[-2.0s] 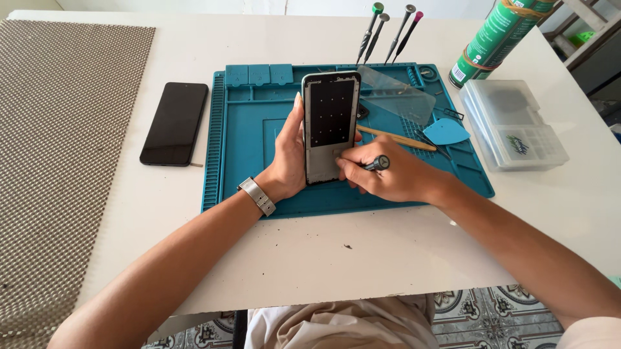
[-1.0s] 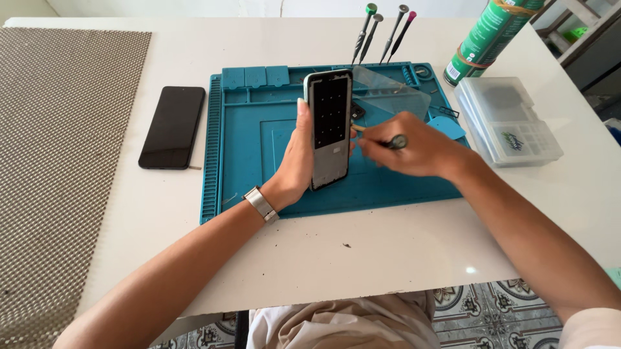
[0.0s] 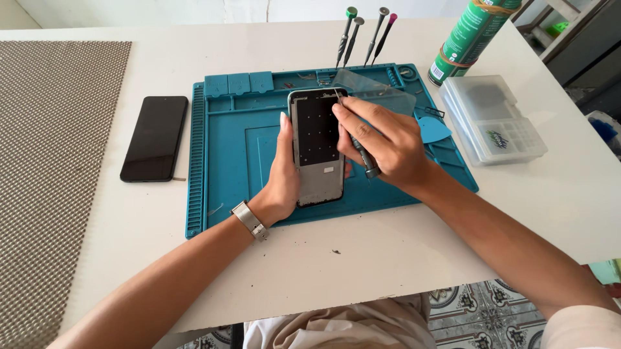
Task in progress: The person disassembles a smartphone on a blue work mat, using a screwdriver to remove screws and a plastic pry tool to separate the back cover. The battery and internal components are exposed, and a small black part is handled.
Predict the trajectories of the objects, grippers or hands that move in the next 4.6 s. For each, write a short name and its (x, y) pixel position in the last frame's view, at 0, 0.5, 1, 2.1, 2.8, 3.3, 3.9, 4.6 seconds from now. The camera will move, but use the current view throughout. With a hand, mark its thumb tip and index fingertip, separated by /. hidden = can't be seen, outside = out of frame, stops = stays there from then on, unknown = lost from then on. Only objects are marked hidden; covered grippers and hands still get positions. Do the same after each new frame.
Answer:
dark grey precision screwdriver: (357, 142) (356, 143) (356, 143) (373, 130) (377, 145) (378, 138) (370, 139) (368, 147)
left hand: (283, 115)/(342, 140) (283, 119)/(335, 137) (285, 120)/(332, 135) (287, 118)/(335, 127) (284, 115)/(333, 129) (285, 116)/(334, 129) (282, 114)/(331, 126) (287, 120)/(327, 124)
right hand: (340, 124)/(337, 107) (339, 128)/(334, 108) (339, 127)/(334, 109) (350, 111)/(348, 103) (353, 126)/(352, 143) (352, 121)/(346, 143) (346, 129)/(344, 152) (340, 149)/(343, 169)

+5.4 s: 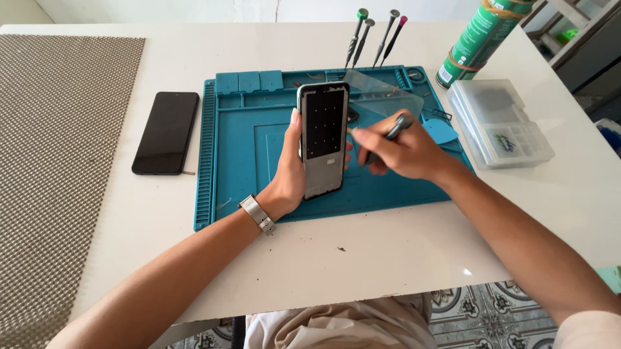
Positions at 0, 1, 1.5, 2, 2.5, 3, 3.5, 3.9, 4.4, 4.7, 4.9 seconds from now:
opened smartphone body: (324, 140) (330, 146) (330, 148) (331, 149) (332, 151) (334, 155) (333, 155) (332, 154) stops
dark grey precision screwdriver: (388, 137) (360, 135) (359, 134) (361, 136) (358, 139) (359, 141) (356, 153) (357, 153) (357, 160) (354, 168) (353, 173)
left hand: (294, 115)/(341, 128) (296, 123)/(327, 117) (298, 122)/(332, 121) (299, 122)/(334, 123) (301, 128)/(336, 131) (304, 130)/(341, 140) (301, 131)/(333, 146) (300, 127)/(322, 148) stops
right hand: (357, 138)/(364, 162) (349, 133)/(342, 104) (348, 131)/(341, 102) (349, 133)/(342, 105) (345, 136)/(338, 109) (345, 140)/(335, 115) (346, 151)/(331, 132) (343, 150)/(327, 135) (341, 154)/(323, 143) (338, 159)/(320, 152) (337, 165)/(320, 161)

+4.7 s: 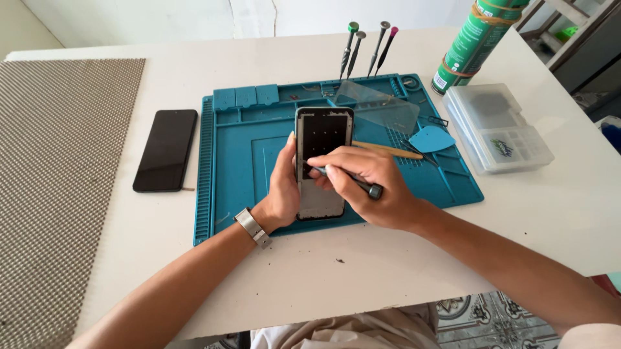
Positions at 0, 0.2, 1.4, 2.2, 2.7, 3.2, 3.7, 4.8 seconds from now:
dark grey precision screwdriver: (344, 178) (345, 183) (349, 178) (349, 177) (349, 178) (348, 182) (344, 190) (334, 205)
left hand: (290, 136)/(316, 154) (291, 140)/(317, 158) (296, 137)/(325, 161) (297, 136)/(325, 164) (297, 137)/(321, 163) (295, 135)/(323, 166) (291, 138)/(325, 158) (294, 131)/(337, 145)
right hand: (328, 170)/(312, 164) (328, 175)/(312, 172) (337, 167)/(316, 169) (336, 168)/(317, 168) (337, 167)/(317, 168) (335, 172)/(316, 173) (329, 180)/(313, 188) (316, 200)/(309, 210)

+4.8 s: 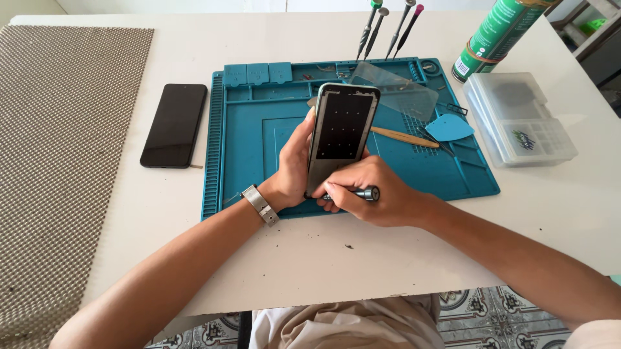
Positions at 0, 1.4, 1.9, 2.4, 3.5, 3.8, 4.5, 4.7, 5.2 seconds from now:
dark grey precision screwdriver: (347, 195) (348, 198) (360, 185) (363, 184) (366, 183) (367, 182) (366, 183) stops
left hand: (310, 115)/(353, 132) (309, 113)/(344, 118) (307, 116)/(340, 116) (309, 115)/(343, 117) stops
right hand: (330, 189)/(321, 199) (331, 196)/(322, 204) (343, 190)/(339, 202) (343, 191)/(350, 202) (343, 185)/(344, 202) (345, 183)/(344, 202) (344, 185)/(342, 200) stops

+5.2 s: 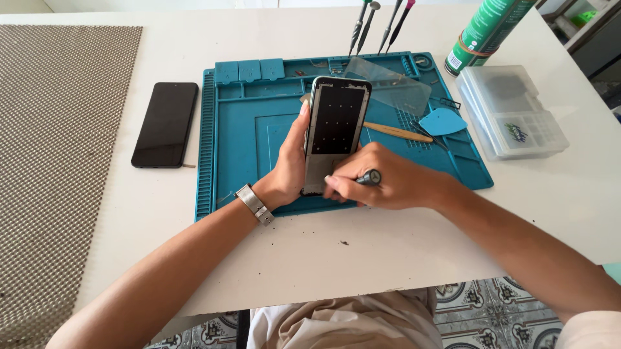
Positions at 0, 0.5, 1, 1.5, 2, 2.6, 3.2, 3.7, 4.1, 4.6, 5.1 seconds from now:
opened smartphone body: (335, 136) (334, 134) (334, 138) (329, 147) (320, 158) (320, 160) (319, 158) (316, 159) stops
dark grey precision screwdriver: (357, 180) (361, 177) (375, 161) (434, 92) (399, 106) (399, 126) (409, 120) (421, 113) (355, 129) (338, 138) (343, 138)
wooden toothbrush: (390, 130) (390, 130) (390, 130) (390, 130) (390, 130) (390, 130) (392, 128) (400, 128) (327, 136) (303, 141) (311, 143)
left hand: (303, 109)/(341, 114) (304, 107)/(341, 112) (306, 110)/(343, 113) (343, 180)/(318, 138) (345, 190)/(318, 147) (301, 189)/(293, 139) (300, 186)/(289, 139) (272, 191)/(270, 138) (270, 191)/(267, 138) (266, 188)/(261, 138) (266, 189)/(261, 138)
right hand: (336, 184)/(337, 199) (336, 184)/(348, 197) (355, 168)/(368, 180) (450, 54)/(409, 92) (390, 93)/(375, 113) (397, 113)/(393, 107) (393, 135)/(401, 127) (401, 130)/(404, 131) (336, 142)/(340, 136) (322, 147)/(322, 134) (326, 152)/(326, 140)

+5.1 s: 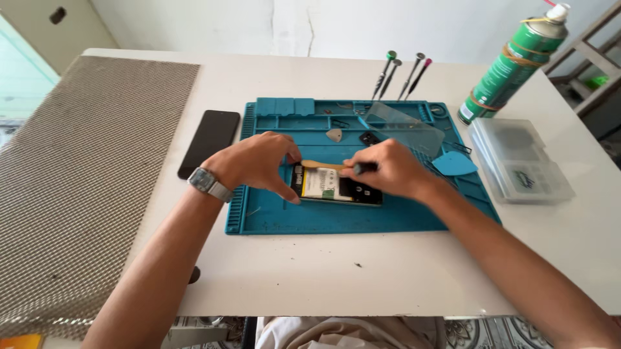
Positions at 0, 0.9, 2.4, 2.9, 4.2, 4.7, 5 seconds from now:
opened smartphone body: (336, 184) (340, 182) (341, 182) (336, 186) (345, 187) (350, 191) (350, 193)
dark grey precision screwdriver: (365, 168) (436, 154) (437, 140) (416, 168) (424, 187) stops
wooden toothbrush: (339, 167) (417, 167) (418, 158) (402, 156) (414, 160) (415, 159) (415, 152)
left hand: (292, 205)/(292, 161) (311, 207)/(296, 163) (348, 208)/(344, 162) (344, 211)/(340, 163) (352, 166)/(350, 173) (357, 167)/(357, 179) (355, 167)/(355, 183)
right hand: (349, 178)/(349, 168) (416, 172)/(430, 173) (420, 152)/(425, 147) (408, 181)/(403, 173) (455, 161)/(462, 154) (438, 174)/(464, 150) (466, 163)/(473, 159)

